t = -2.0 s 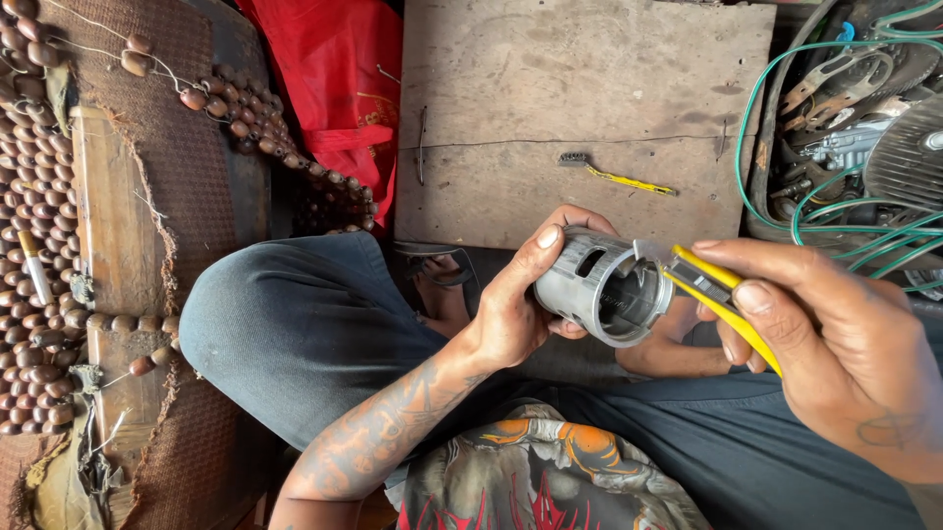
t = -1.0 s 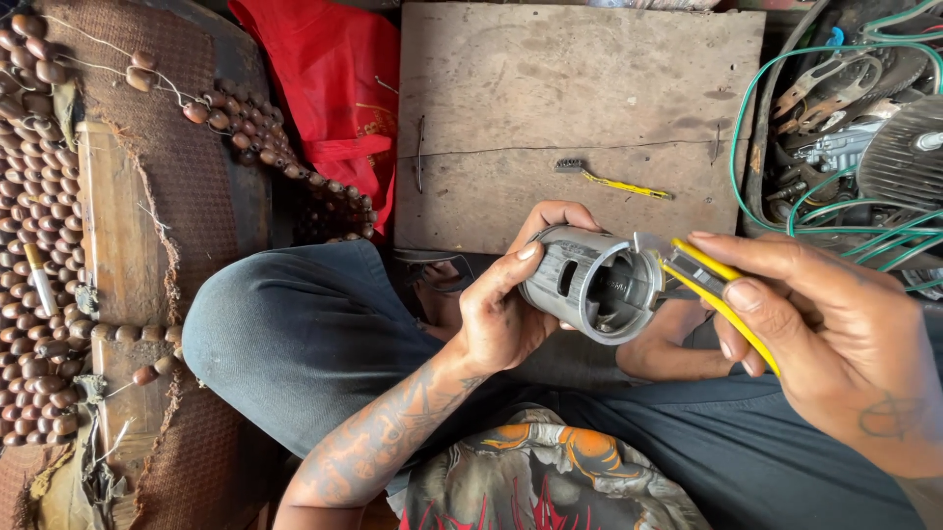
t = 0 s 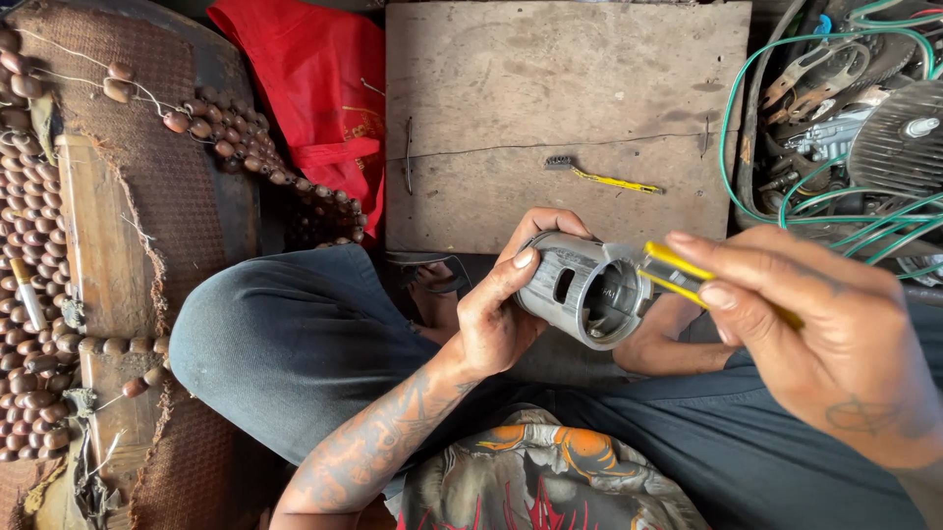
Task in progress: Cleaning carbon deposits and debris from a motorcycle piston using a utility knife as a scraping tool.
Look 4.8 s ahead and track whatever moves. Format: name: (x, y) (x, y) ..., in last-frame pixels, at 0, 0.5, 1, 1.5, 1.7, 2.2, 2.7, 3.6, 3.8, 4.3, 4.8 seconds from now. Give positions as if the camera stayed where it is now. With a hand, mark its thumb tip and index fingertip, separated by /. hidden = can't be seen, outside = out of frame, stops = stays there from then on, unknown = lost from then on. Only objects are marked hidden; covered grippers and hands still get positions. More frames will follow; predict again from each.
silver motorcycle piston: (582, 290) (587, 296) (586, 299) (587, 312) (585, 313) (597, 318) (585, 272) (551, 224) (550, 218) stops
yellow utility knife: (707, 283) (693, 290) (677, 303) (650, 318) (644, 324) (643, 323) (695, 307) (714, 276) (687, 267) (657, 260) (667, 251)
left hand: (533, 254)/(580, 240) (536, 252)/(591, 253) (543, 252)/(593, 259) (557, 246)/(610, 276) (557, 244)/(608, 280) (584, 250)/(611, 299) (550, 221)/(586, 257) (506, 259)/(519, 198) (516, 256)/(512, 198) (540, 263)/(514, 210) (539, 254)/(514, 207)
right hand: (712, 287)/(672, 239) (713, 305)/(673, 260) (694, 322)/(659, 274) (700, 334)/(649, 297) (698, 341)/(643, 309) (686, 323)/(629, 297) (701, 324)/(660, 283) (717, 292)/(685, 243) (703, 291)/(680, 238) (698, 282)/(652, 243) (693, 270)/(648, 241)

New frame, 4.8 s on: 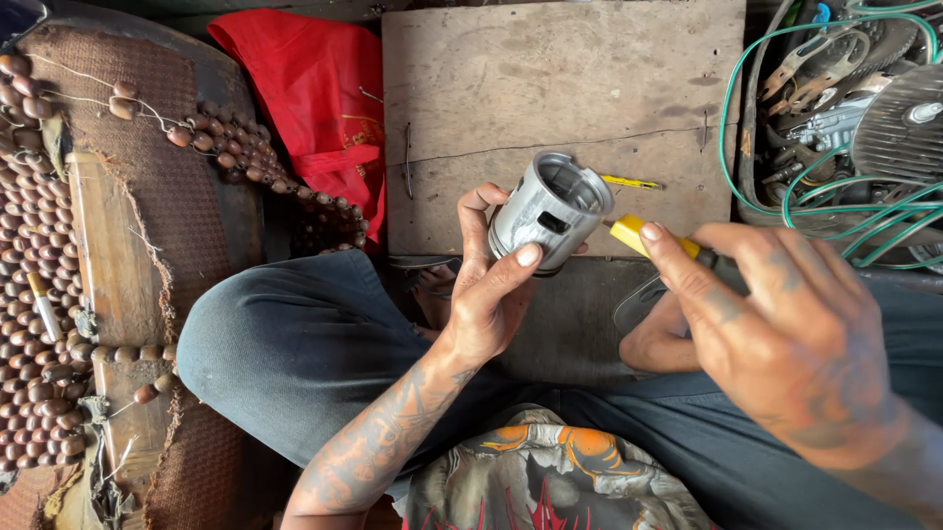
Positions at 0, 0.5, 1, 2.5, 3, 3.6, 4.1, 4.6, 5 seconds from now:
silver motorcycle piston: (550, 213) (544, 211) (544, 229) (546, 291) (541, 296) (538, 290) (543, 296) (546, 293) (556, 277)
yellow utility knife: (663, 246) (732, 253) (694, 281) (664, 320) (658, 328) (643, 332) (642, 332) (666, 316) (727, 263)
left hand: (535, 253)/(510, 207) (504, 243)/(506, 201) (493, 261)/(515, 208) (517, 270)/(549, 247) (509, 273)/(545, 249) (507, 268)/(539, 245) (512, 274)/(547, 253) (513, 266)/(549, 248) (514, 230)/(553, 235)
right hand: (689, 264)/(643, 237) (741, 243)/(692, 212) (697, 280)/(644, 251) (649, 339)/(622, 304) (656, 344)/(628, 318) (640, 355)/(612, 318) (640, 361)/(615, 323) (632, 339)/(633, 311) (742, 263)/(706, 232)

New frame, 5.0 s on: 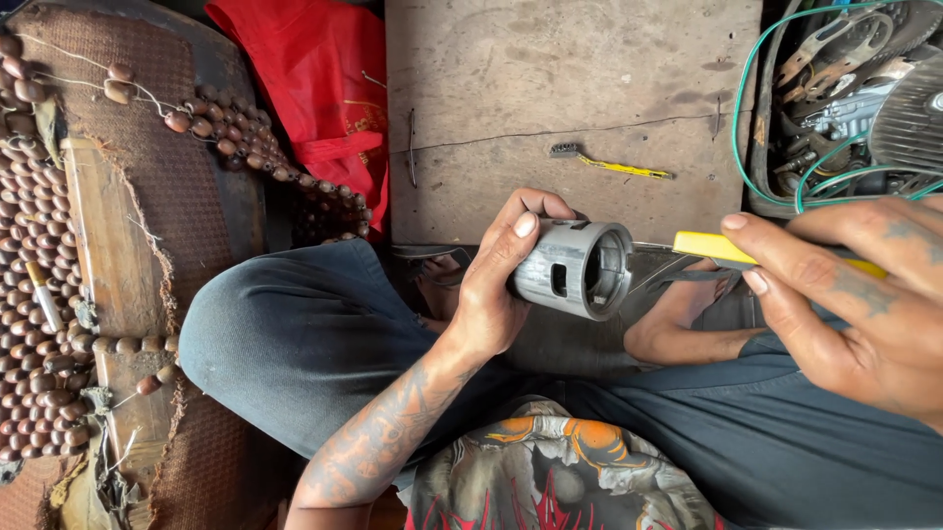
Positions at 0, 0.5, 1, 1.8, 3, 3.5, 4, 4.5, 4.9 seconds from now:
silver motorcycle piston: (572, 268) (587, 282) (589, 291) (554, 252) (552, 255) (549, 250) (550, 250) (560, 266) (569, 274)
yellow utility knife: (751, 255) (750, 266) (739, 272) (708, 277) (697, 283) (690, 277) (684, 261) (702, 262) (707, 264)
left hand: (530, 219)/(568, 225) (558, 224)/(584, 254) (570, 233)/(582, 268) (514, 211)/(551, 232) (515, 217)/(545, 222) (510, 217)/(540, 222) (505, 213)/(539, 227) (518, 208)/(551, 246) (535, 212)/(565, 254)
right hand: (767, 255)/(730, 222) (770, 277)/(716, 234) (759, 279)/(713, 243) (762, 304)/(710, 265) (712, 320)/(681, 272) (696, 313)/(670, 273) (692, 299)/(664, 264) (692, 301)/(676, 268) (695, 300)/(686, 267)

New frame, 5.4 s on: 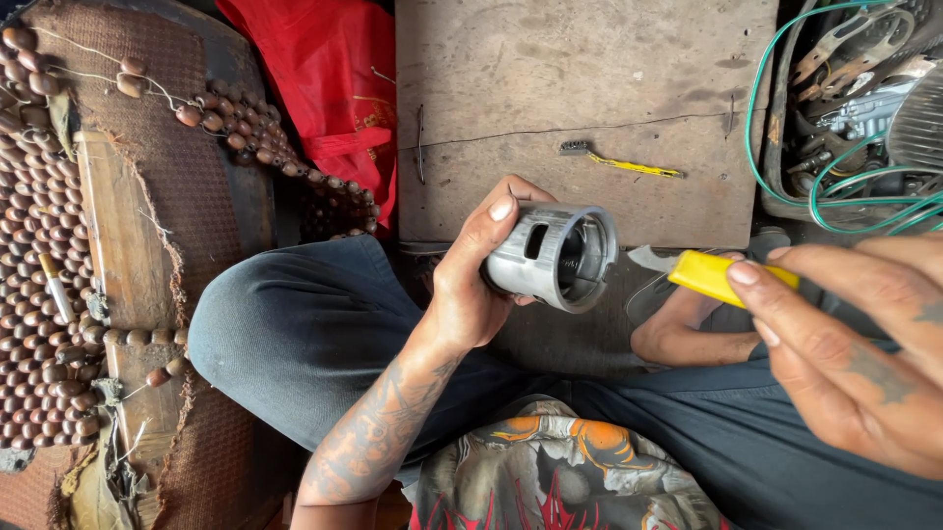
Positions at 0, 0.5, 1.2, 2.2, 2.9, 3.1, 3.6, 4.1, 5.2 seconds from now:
silver motorcycle piston: (551, 255) (560, 262) (563, 258) (595, 265) (566, 263) (565, 267) (592, 276) (591, 277) (557, 253)
yellow utility knife: (732, 281) (717, 296) (712, 286) (752, 261) (745, 301) (739, 303) (740, 296) (741, 301) (798, 286)
left hand: (508, 202)/(549, 228) (522, 216)/(556, 232) (528, 216)/(559, 229) (570, 227)/(579, 253) (532, 241)/(564, 216) (537, 273)/(558, 214) (575, 297)/(586, 232) (573, 300)/(583, 229) (497, 226)/(554, 209)
right hand: (779, 307)/(738, 270) (748, 319)/(696, 282) (727, 323)/(690, 279) (790, 292)/(732, 250) (795, 303)/(747, 275) (780, 314)/(734, 273) (744, 283)/(718, 262) (694, 297)/(721, 276) (800, 289)/(744, 241)

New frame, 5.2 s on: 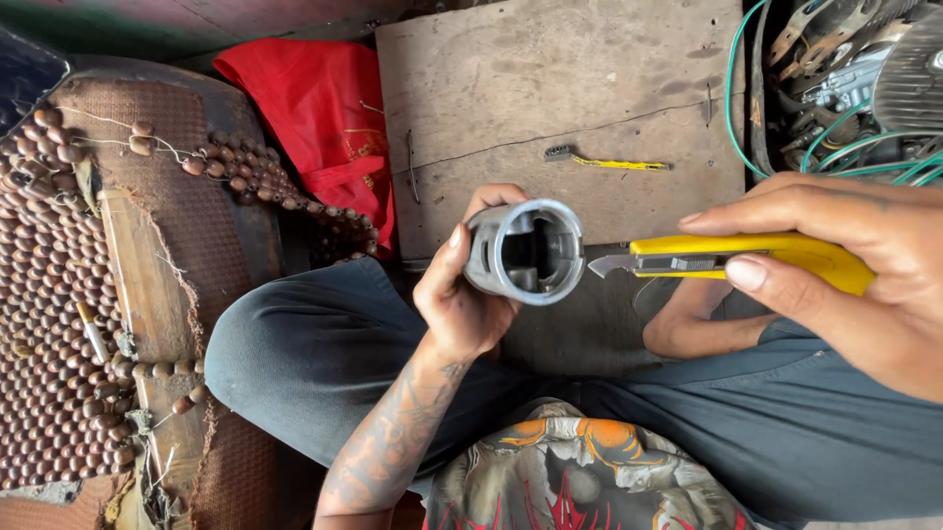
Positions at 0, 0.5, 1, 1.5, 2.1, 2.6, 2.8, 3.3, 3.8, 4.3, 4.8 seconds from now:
silver motorcycle piston: (525, 252) (562, 254) (568, 254) (527, 254) (530, 260) (530, 265) (533, 265) (537, 270) (537, 268) (533, 268) (542, 273)
yellow utility knife: (744, 259) (692, 250) (698, 246) (743, 271) (692, 251) (709, 263) (707, 264) (700, 254) (713, 257) (711, 266) (710, 265)
left hand: (464, 231)/(520, 211) (508, 220)/(565, 235) (520, 230)/(560, 233) (477, 254)/(514, 206) (476, 254)/(524, 215) (474, 247)/(531, 219) (475, 250)/(532, 218) (484, 256)/(539, 223) (486, 259)/(534, 219) (483, 255)/(532, 218) (491, 259)/(542, 227)
right hand: (745, 261)/(691, 221) (736, 260)/(666, 235) (704, 273)/(675, 230) (759, 286)/(699, 239) (724, 264)/(677, 238) (722, 280)/(682, 244) (722, 280)/(685, 244) (726, 262)/(691, 224) (731, 267)/(689, 234) (727, 277)/(675, 241) (726, 274)/(680, 238)

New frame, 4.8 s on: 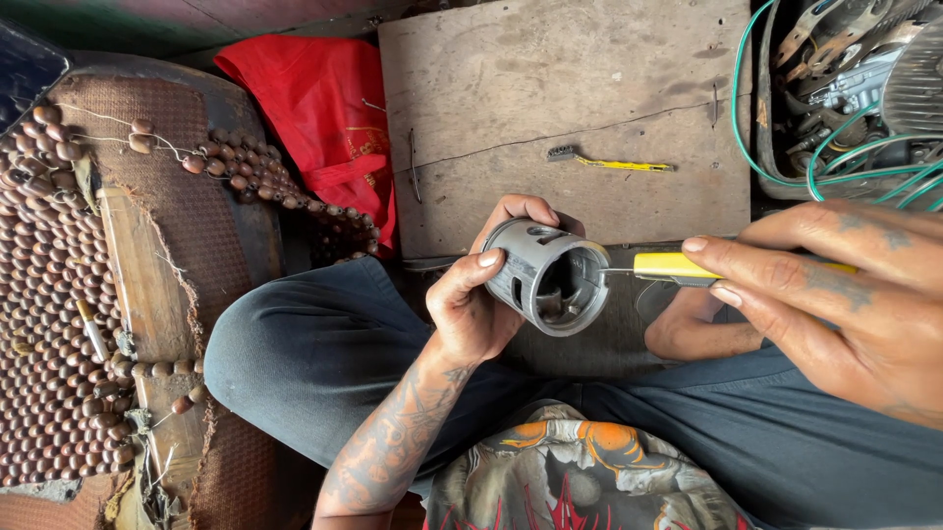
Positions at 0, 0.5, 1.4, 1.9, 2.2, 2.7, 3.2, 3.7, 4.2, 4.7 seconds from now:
silver motorcycle piston: (547, 275) (546, 277) (562, 267) (554, 256) (554, 256) (626, 286) (677, 128) (563, 33) outside outside
yellow utility knife: (719, 269) (714, 278) (721, 236) (718, 245) (695, 274) (821, 286) (936, 58) outside outside outside
left hand: (495, 261)/(547, 228) (496, 260)/(550, 227) (568, 315)/(549, 210) (572, 287)/(550, 209) (571, 282)/(552, 209) (616, 306)/(662, 229) (678, 180)/(738, 23) (597, 93)/outside outside outside
right hand: (735, 279)/(688, 241) (741, 290)/(685, 251) (731, 253)/(699, 218) (718, 236)/(749, 206) (693, 287)/(699, 266) (785, 321)/(761, 302) (820, 119)/(826, 60) outside outside outside

